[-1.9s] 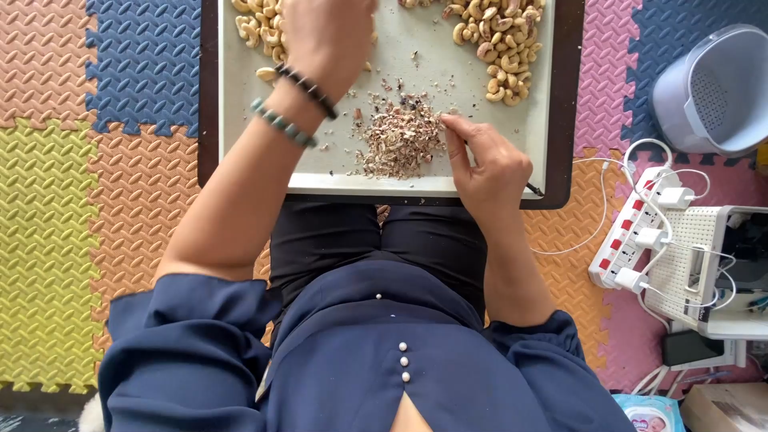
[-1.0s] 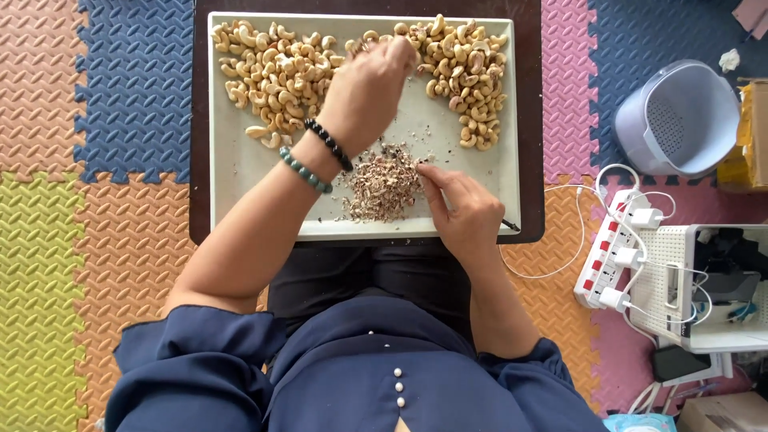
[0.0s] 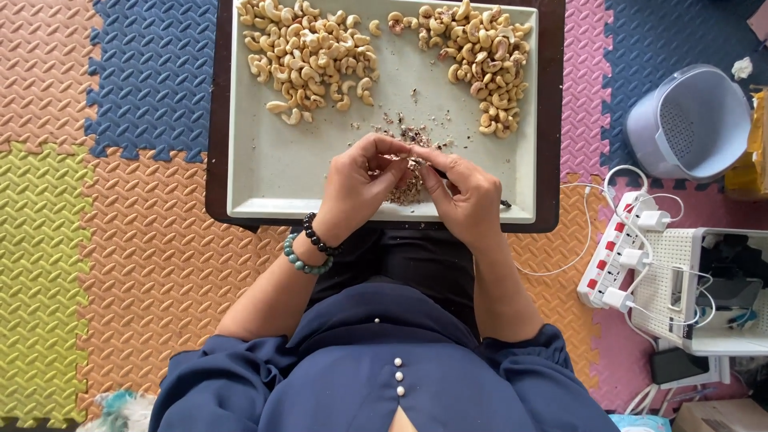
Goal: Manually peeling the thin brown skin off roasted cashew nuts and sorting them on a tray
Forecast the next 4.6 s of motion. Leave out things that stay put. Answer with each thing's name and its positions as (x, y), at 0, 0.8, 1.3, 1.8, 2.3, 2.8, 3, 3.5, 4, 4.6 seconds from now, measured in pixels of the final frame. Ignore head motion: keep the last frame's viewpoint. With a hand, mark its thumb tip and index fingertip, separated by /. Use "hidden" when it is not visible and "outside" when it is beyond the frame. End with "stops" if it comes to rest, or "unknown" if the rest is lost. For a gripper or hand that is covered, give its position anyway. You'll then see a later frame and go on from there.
left hand: (402, 161)/(404, 151) (405, 162)/(404, 139) (403, 159)/(403, 134) (402, 158)/(403, 135) (401, 157)/(399, 135) (398, 153)/(401, 134) (405, 165)/(402, 133) (399, 159)/(405, 137) stops

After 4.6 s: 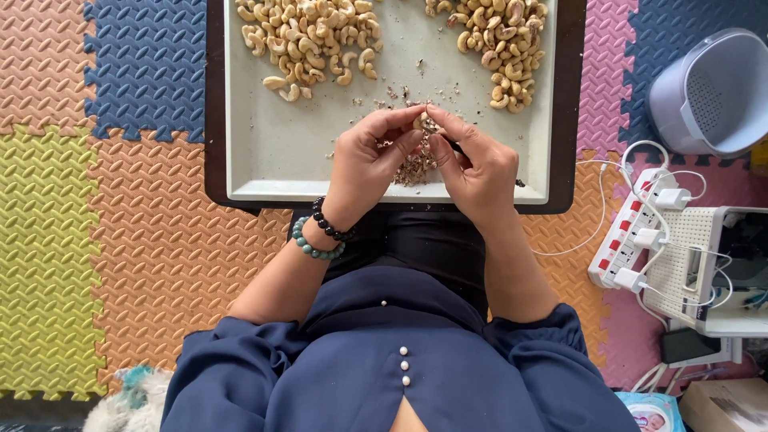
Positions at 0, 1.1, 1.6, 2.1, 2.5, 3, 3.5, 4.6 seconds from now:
cashew nut: (422, 121) (415, 118) (408, 117) (409, 122) (408, 122) (408, 115) (415, 117) (413, 123)
left hand: (418, 133)/(419, 108) (402, 116)/(409, 103) (411, 130)/(412, 104) (414, 135)/(415, 112) (410, 132)/(414, 109) (410, 127)/(411, 103) (409, 131)/(415, 107) (413, 138)/(409, 117)
right hand: (433, 135)/(428, 108) (429, 131)/(424, 117) (430, 135)/(425, 116) (430, 129)/(421, 122) (426, 134)/(419, 125) (434, 132)/(420, 120) (432, 137)/(422, 123) (425, 132)/(418, 115)

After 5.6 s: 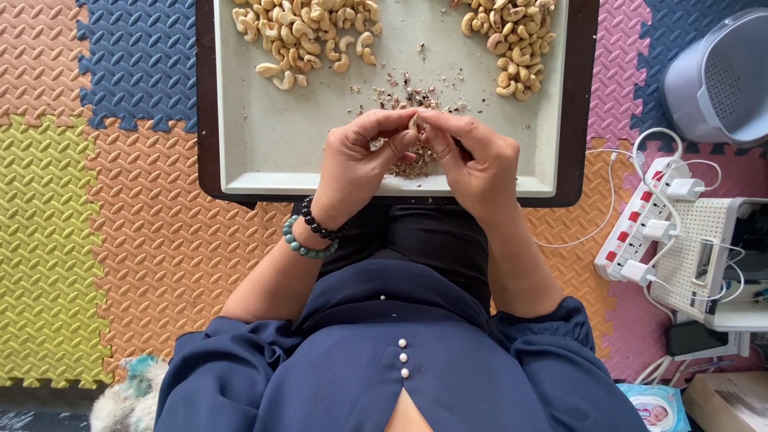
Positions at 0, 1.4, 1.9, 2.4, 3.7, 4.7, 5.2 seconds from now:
small black peeling knife: (462, 148) (458, 148) (462, 149) (478, 144) (463, 154) stops
left hand: (413, 135)/(415, 114) (396, 117)/(411, 121) (403, 119)/(415, 128) (344, 74)/(342, 61) (411, 127)/(413, 114) stops
right hand: (430, 128)/(421, 116) (424, 135)/(418, 114) (431, 129)/(425, 118) (447, 123)/(446, 105) (428, 132)/(420, 118) (423, 132)/(413, 118) (428, 126)/(418, 118)

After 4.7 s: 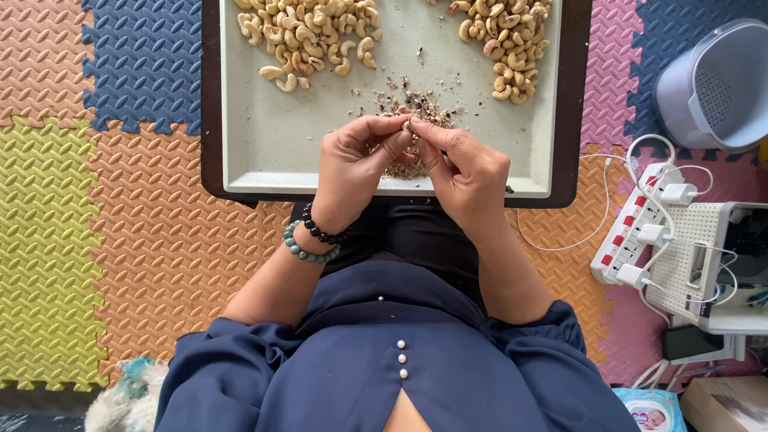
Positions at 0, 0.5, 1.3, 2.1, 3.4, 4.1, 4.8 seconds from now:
small black peeling knife: (455, 161) (457, 156) (475, 148) (487, 140) (474, 138) (477, 121) (477, 126)
pile of pale peeled cashews: (307, 30) (307, 30) (307, 30) (286, 6) (292, 25) stops
left hand: (407, 136)/(407, 122) (410, 136)/(409, 123) (367, 83)/(369, 83) (349, 11)/outside (437, 136)/(424, 124) (434, 128)/(441, 107) (421, 119)/(419, 105)
right hand: (422, 136)/(412, 122) (426, 130)/(417, 121) (443, 132)/(441, 105) (461, 124)/(461, 101) (431, 124)/(436, 115) (439, 120)/(446, 115) (433, 114)/(438, 100)

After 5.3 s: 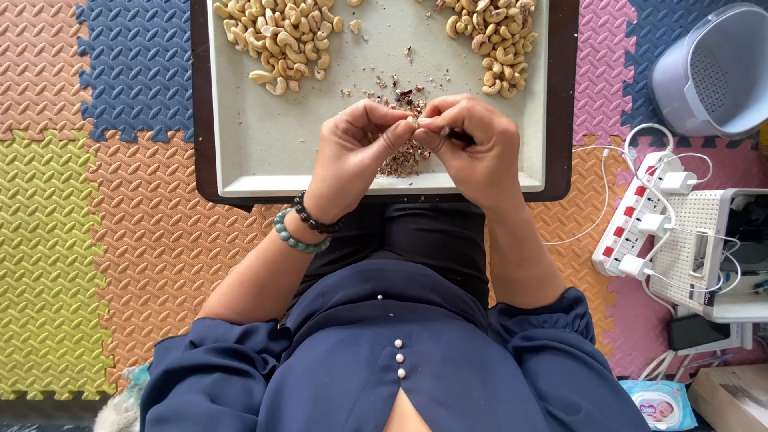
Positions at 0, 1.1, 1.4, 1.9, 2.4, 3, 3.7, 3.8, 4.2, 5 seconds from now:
small black peeling knife: (462, 137) (454, 154) (461, 151) (449, 155) (452, 154) (454, 148) (452, 155) stops
cashew nut: (413, 121) (400, 124) (405, 124) (399, 120) stops
left hand: (412, 127)/(409, 119) (403, 131)/(399, 113) (406, 127)/(408, 116) (398, 129)/(399, 108) (401, 131)/(403, 111) (399, 130)/(402, 108) (389, 125)/(398, 105) (387, 124)/(396, 107) (385, 122)/(397, 107) (396, 134)/(397, 110)
right hand: (413, 128)/(424, 128) (404, 134)/(405, 118) (418, 131)/(416, 119) (408, 134)/(407, 113) (412, 132)/(408, 118) (413, 129)/(409, 118) (413, 133)/(413, 108) (414, 133)/(410, 113) (413, 137)/(408, 123) (416, 132)/(412, 112)

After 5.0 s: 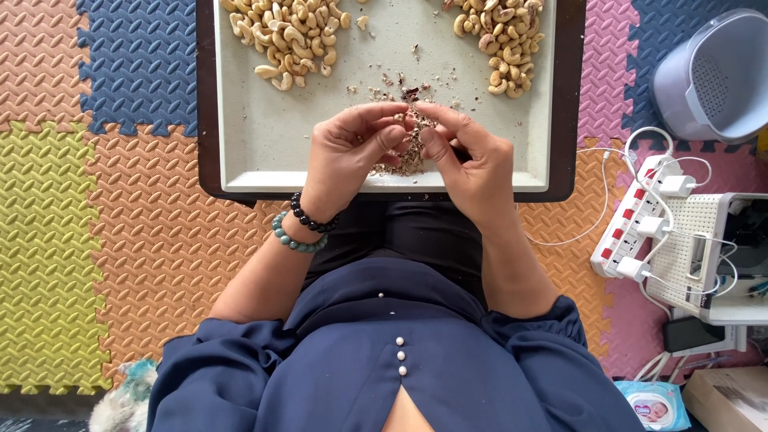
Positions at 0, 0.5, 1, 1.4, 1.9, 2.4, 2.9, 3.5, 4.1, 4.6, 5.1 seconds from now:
right hand: (420, 128)/(416, 107) (414, 134)/(412, 110) (414, 129)/(405, 112) (423, 125)/(417, 107) (412, 125)/(407, 117) (413, 129)/(405, 118) (414, 128)/(406, 114) (416, 126)/(413, 109) (415, 128)/(410, 112) stops

